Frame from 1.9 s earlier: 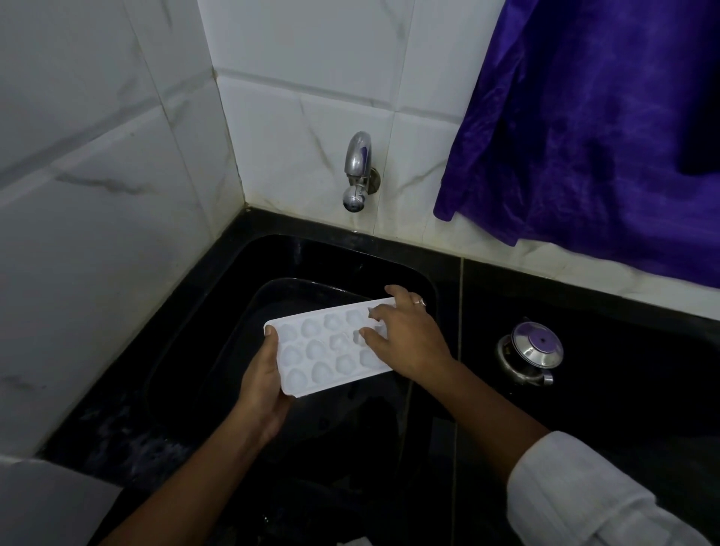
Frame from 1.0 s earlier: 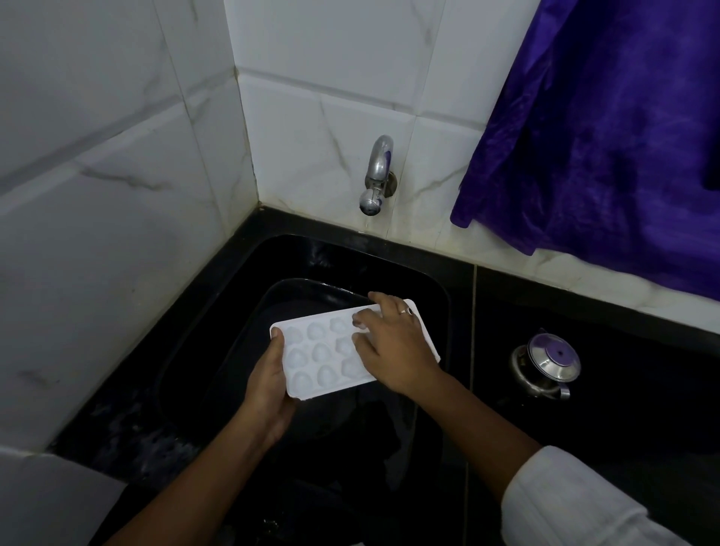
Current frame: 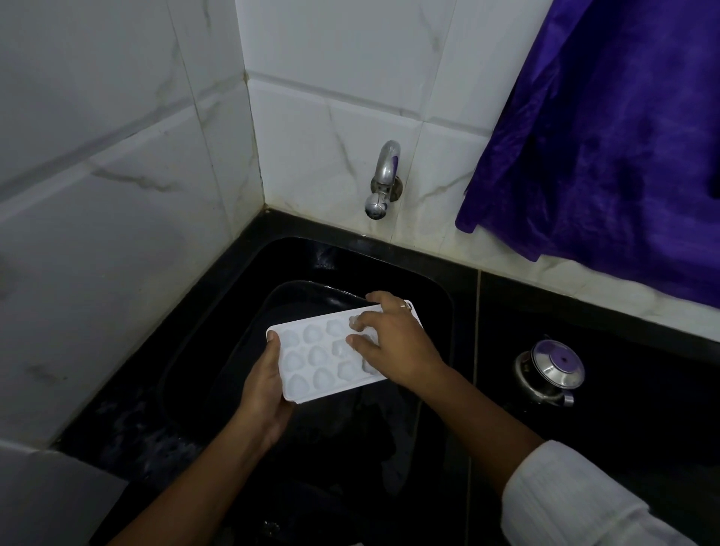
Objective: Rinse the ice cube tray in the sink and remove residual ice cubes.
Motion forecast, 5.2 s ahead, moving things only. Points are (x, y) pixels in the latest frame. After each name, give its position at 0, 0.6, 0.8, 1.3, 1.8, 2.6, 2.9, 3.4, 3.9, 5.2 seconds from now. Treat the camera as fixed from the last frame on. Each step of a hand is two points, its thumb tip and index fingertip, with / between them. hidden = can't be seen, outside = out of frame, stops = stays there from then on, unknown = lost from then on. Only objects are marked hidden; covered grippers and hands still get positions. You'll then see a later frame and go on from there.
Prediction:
white ice cube tray: (351, 350) (354, 348) (352, 349) (344, 349) (329, 342) (319, 327) (321, 327) stops
left hand: (274, 332)/(312, 340) (274, 328)/(312, 338) (273, 329)/(311, 340) (263, 329)/(303, 339) (245, 317)/(288, 329) (246, 294)/(284, 309) (250, 293)/(286, 308) (252, 291)/(288, 306) (251, 289)/(287, 304) (256, 290)/(293, 307)
right hand: (350, 334)/(354, 327) (346, 326)/(353, 326) (344, 325)/(353, 327) (327, 332)/(344, 328) (304, 315)/(327, 316) (299, 301)/(320, 307) (301, 300)/(322, 307) (302, 294)/(327, 303) (307, 298)/(327, 301) (311, 293)/(331, 305)

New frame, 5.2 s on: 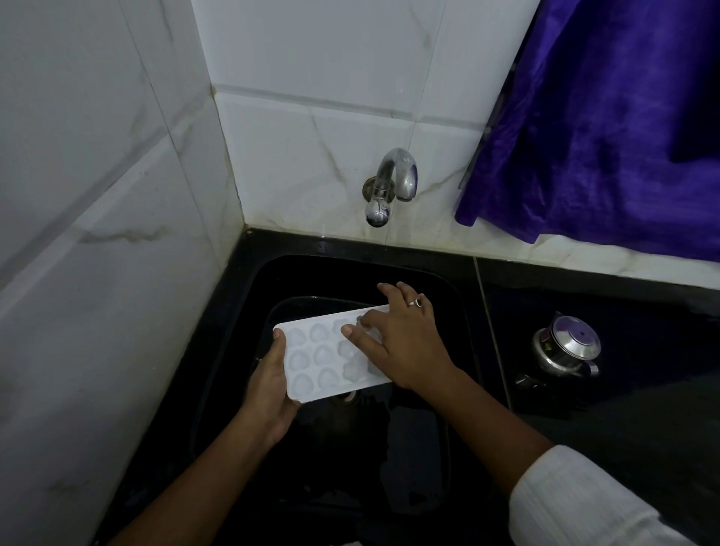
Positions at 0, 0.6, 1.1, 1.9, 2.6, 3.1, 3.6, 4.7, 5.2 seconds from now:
right hand: (349, 324)/(361, 327) (347, 326)/(361, 329) (332, 337)/(346, 330) (331, 338)/(346, 334) (332, 338)/(345, 335) (330, 341)/(344, 335) (337, 335)/(350, 333) (335, 336)/(346, 328) (334, 332)/(345, 329)

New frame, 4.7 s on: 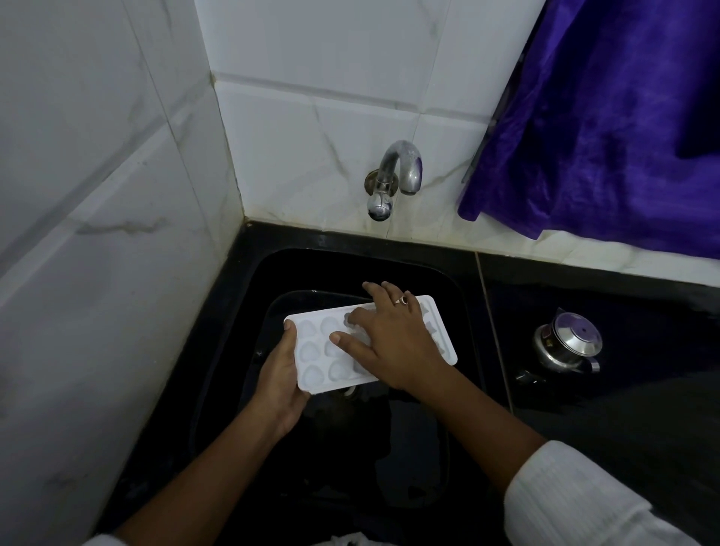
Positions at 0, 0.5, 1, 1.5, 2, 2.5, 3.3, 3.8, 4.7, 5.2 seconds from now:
white ice cube tray: (370, 343) (372, 343) (370, 342) (368, 344) (371, 343) (373, 343) (377, 344) (382, 349) (400, 352) (405, 357)
left hand: (290, 323)/(328, 330) (291, 322)/(328, 329) (291, 322)/(327, 330) (290, 322)/(326, 331) (292, 323)/(327, 332) (292, 323)/(329, 331) (296, 321)/(334, 330) (299, 325)/(336, 335) (316, 336)/(351, 344) (320, 350)/(356, 352)
right hand: (337, 330)/(347, 323) (336, 327)/(347, 324) (333, 331)/(344, 327) (332, 336)/(344, 327) (335, 329)/(349, 325) (333, 333)/(349, 324) (320, 341)/(335, 329) (320, 335)/(335, 335) (336, 347)/(349, 351) (347, 365)/(356, 351)

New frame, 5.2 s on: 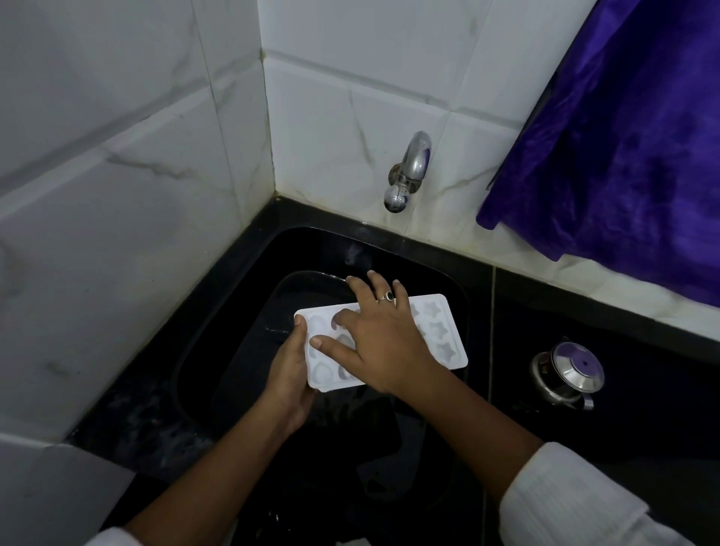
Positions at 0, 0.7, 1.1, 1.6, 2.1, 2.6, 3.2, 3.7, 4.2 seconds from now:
white ice cube tray: (380, 342) (378, 351) (379, 353) (385, 357) stops
left hand: (300, 315)/(336, 327) (295, 326)/(331, 336) (297, 329)/(334, 341) (300, 329)/(338, 342) (303, 331)/(338, 343) (299, 332)/(337, 345) (298, 327)/(333, 337) (300, 326)/(338, 338) (298, 326)/(332, 335)
right hand: (317, 331)/(336, 326) (312, 342)/(331, 336) (313, 345)/(332, 338) (319, 346)/(338, 343) (318, 348)/(335, 345) (316, 349)/(331, 346) (310, 350)/(324, 338) (301, 349)/(311, 342) (292, 349)/(307, 340)

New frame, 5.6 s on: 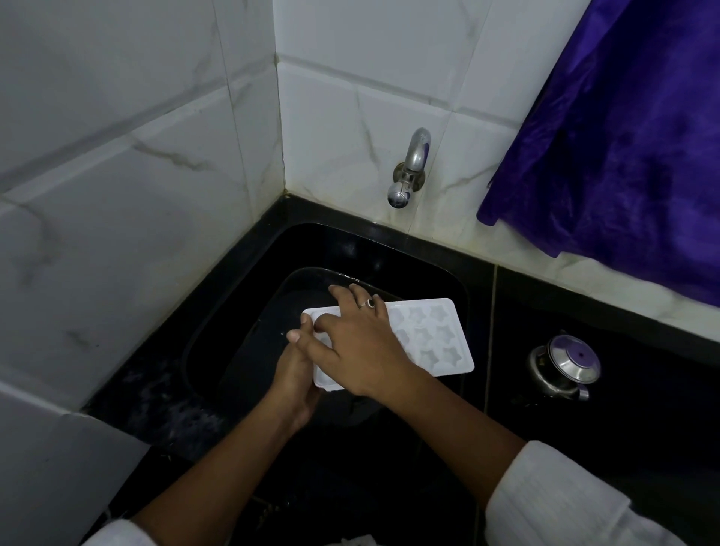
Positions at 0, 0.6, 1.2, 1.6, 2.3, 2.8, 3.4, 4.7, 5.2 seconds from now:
white ice cube tray: (388, 343) (390, 343) (384, 345) (363, 328) (356, 311) (350, 302) (351, 296) (360, 299) (361, 304)
left hand: (307, 311)/(338, 323) (308, 311)/(338, 324) (303, 311)/(338, 326) (283, 300)/(319, 314) (282, 274)/(317, 291) (279, 266)/(314, 284) (282, 261)/(317, 281) (291, 265)/(326, 285) (291, 268)/(325, 286)
right hand: (297, 330)/(312, 331) (299, 331)/(311, 331) (300, 326)/(314, 329) (291, 336)/(304, 329) (272, 300)/(293, 310) (268, 293)/(291, 300) (269, 285)/(292, 298) (276, 287)/(297, 308) (280, 286)/(300, 303)

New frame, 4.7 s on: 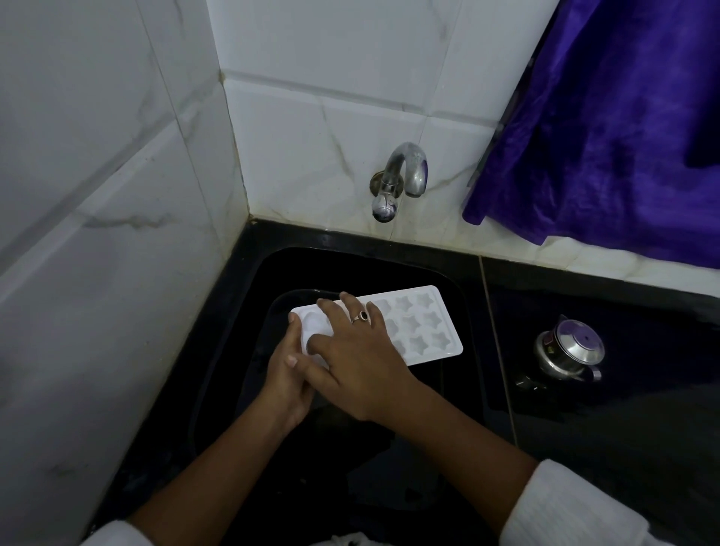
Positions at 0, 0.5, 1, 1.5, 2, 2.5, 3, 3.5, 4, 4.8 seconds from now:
right hand: (295, 350)/(315, 360) (299, 347)/(316, 354) (296, 349)/(319, 349) (302, 346)/(321, 347) (322, 347)/(330, 345) (322, 354)/(334, 350) (325, 344)/(338, 344) stops

